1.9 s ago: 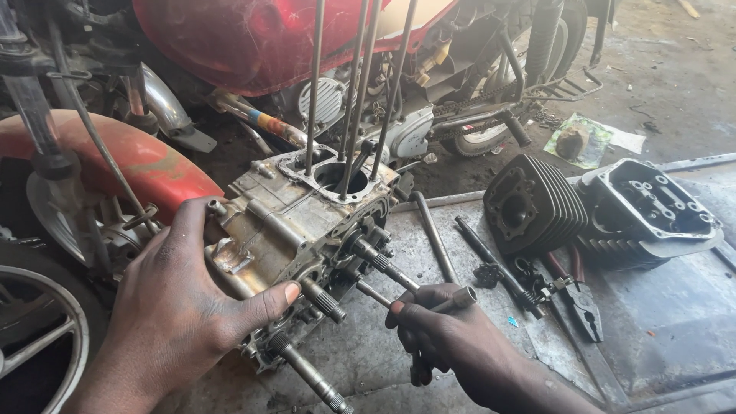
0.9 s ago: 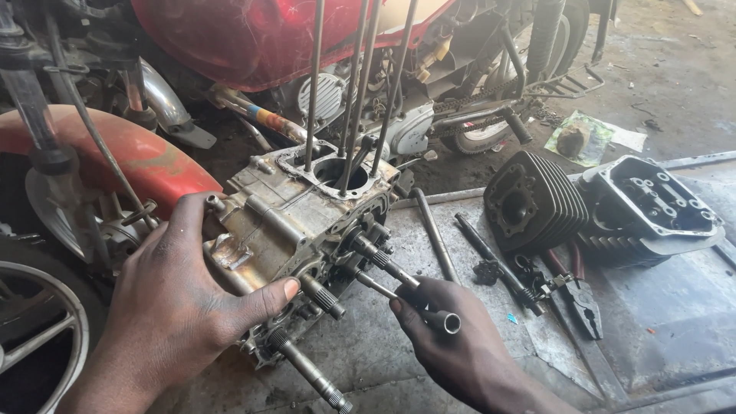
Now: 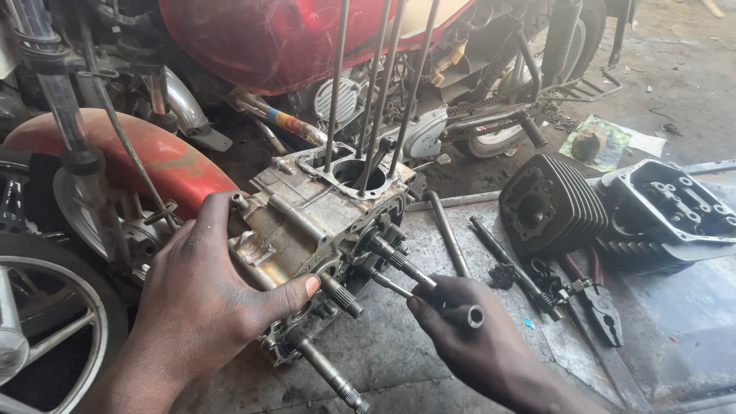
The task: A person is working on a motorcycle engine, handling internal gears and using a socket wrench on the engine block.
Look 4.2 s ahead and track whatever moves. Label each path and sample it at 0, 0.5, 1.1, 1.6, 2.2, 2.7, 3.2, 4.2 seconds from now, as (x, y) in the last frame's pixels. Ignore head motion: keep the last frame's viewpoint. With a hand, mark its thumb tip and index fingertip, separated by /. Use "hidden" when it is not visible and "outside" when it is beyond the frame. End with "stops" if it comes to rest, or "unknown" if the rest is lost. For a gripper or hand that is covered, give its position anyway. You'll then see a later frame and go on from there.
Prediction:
three-way metal socket wrench: (431, 306) (429, 316) (435, 317) (427, 320) stops
right hand: (408, 301)/(420, 326) (411, 306)/(406, 320) (410, 307)/(411, 330) (409, 304)/(406, 323) (411, 300)/(408, 322) (408, 303)/(405, 323) (407, 307)/(406, 334) (410, 302)/(405, 322)

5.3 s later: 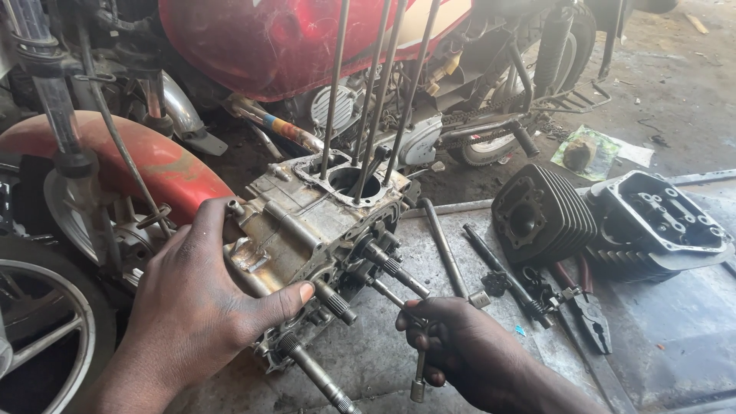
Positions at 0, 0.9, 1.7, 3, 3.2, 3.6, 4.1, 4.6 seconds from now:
right hand: (410, 310)/(401, 327) (403, 308)/(396, 329) (405, 312)/(416, 333) (400, 308)/(408, 332) (403, 305)/(406, 323) (404, 305)/(401, 328) (397, 311)/(396, 327) (403, 305)/(402, 328)

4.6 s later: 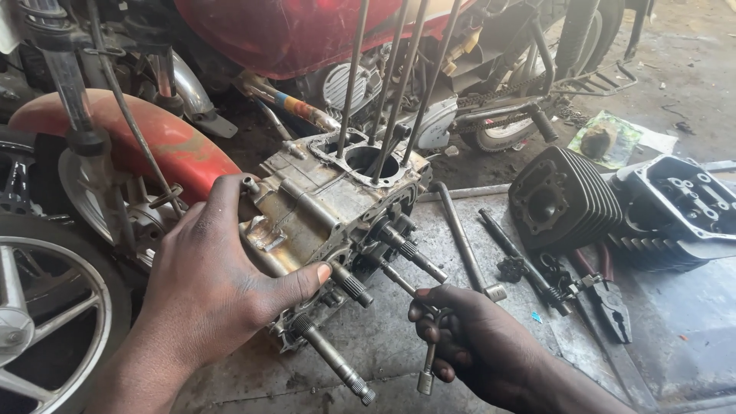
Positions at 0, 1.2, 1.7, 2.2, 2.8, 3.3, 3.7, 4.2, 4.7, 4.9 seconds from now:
left hand: (327, 272)/(255, 205) (329, 270)/(259, 203) (329, 271)/(256, 214) (328, 270)/(255, 214) (330, 271)/(258, 209) (328, 269)/(256, 214) (329, 271)/(252, 222) (328, 269)/(256, 217) stops
right hand: (417, 292)/(416, 315) (419, 291)/(411, 316) (419, 301)/(419, 319) (421, 290)/(416, 315) (420, 298)/(419, 326) (418, 295)/(410, 318) (415, 306)/(416, 330) (422, 291)/(418, 316) (416, 308)/(415, 334) (416, 296)/(415, 326)

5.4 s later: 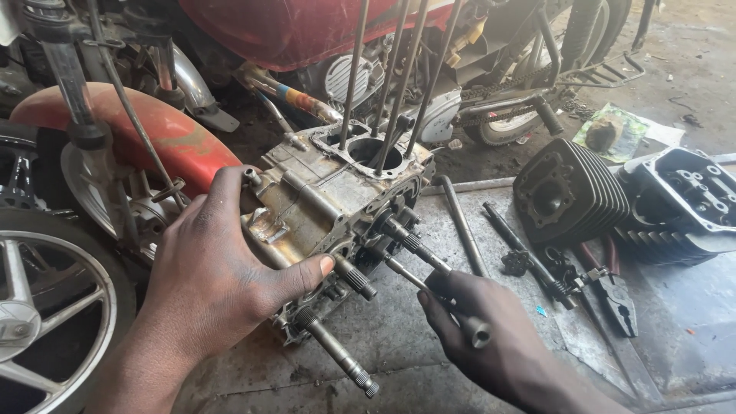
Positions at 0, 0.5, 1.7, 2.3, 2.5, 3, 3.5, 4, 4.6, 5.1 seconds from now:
right hand: (419, 296)/(430, 321) (423, 290)/(428, 320) (430, 283)/(426, 316) (427, 284)/(453, 321) (430, 282)/(430, 324) (425, 279)/(428, 314) (421, 292)/(435, 327) (430, 278)/(433, 309) (425, 293)/(443, 324) (426, 281)/(434, 324)

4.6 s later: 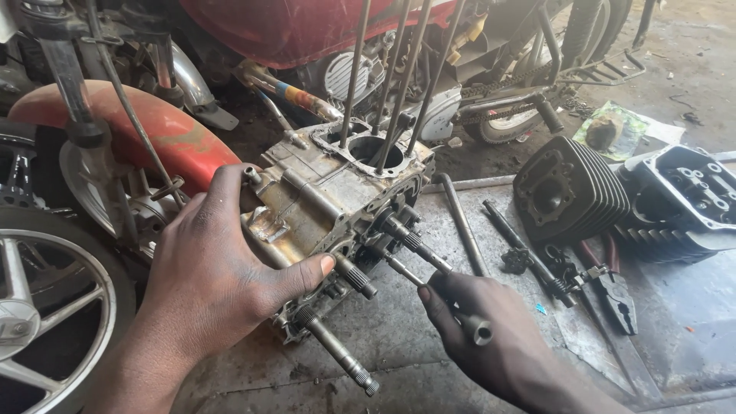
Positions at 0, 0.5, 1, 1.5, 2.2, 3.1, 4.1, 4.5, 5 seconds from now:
left hand: (330, 264)/(255, 209) (331, 261)/(252, 210) (330, 263)/(256, 208) (332, 261)/(259, 203) (331, 261)/(255, 208) (331, 259)/(256, 207) (330, 260)/(255, 208) (329, 257)/(256, 202) (329, 257)/(258, 195)
right hand: (423, 293)/(441, 324) (424, 281)/(432, 324) (427, 288)/(443, 316) (422, 281)/(431, 318) (421, 286)/(432, 324) (424, 281)/(434, 321) (416, 293)/(429, 324) (422, 283)/(429, 310) (414, 290)/(428, 324)

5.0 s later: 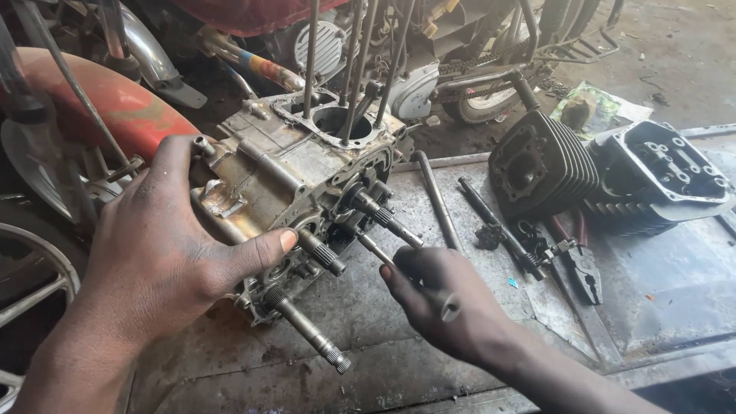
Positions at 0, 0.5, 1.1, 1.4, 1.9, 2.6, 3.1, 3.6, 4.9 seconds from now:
right hand: (384, 270)/(399, 304) (378, 267)/(394, 307) (397, 271)/(396, 293) (380, 268)/(404, 309) (390, 258)/(392, 287) (387, 260)/(392, 299) (385, 255)/(387, 290) (390, 261)/(400, 294) (381, 266)/(390, 293)

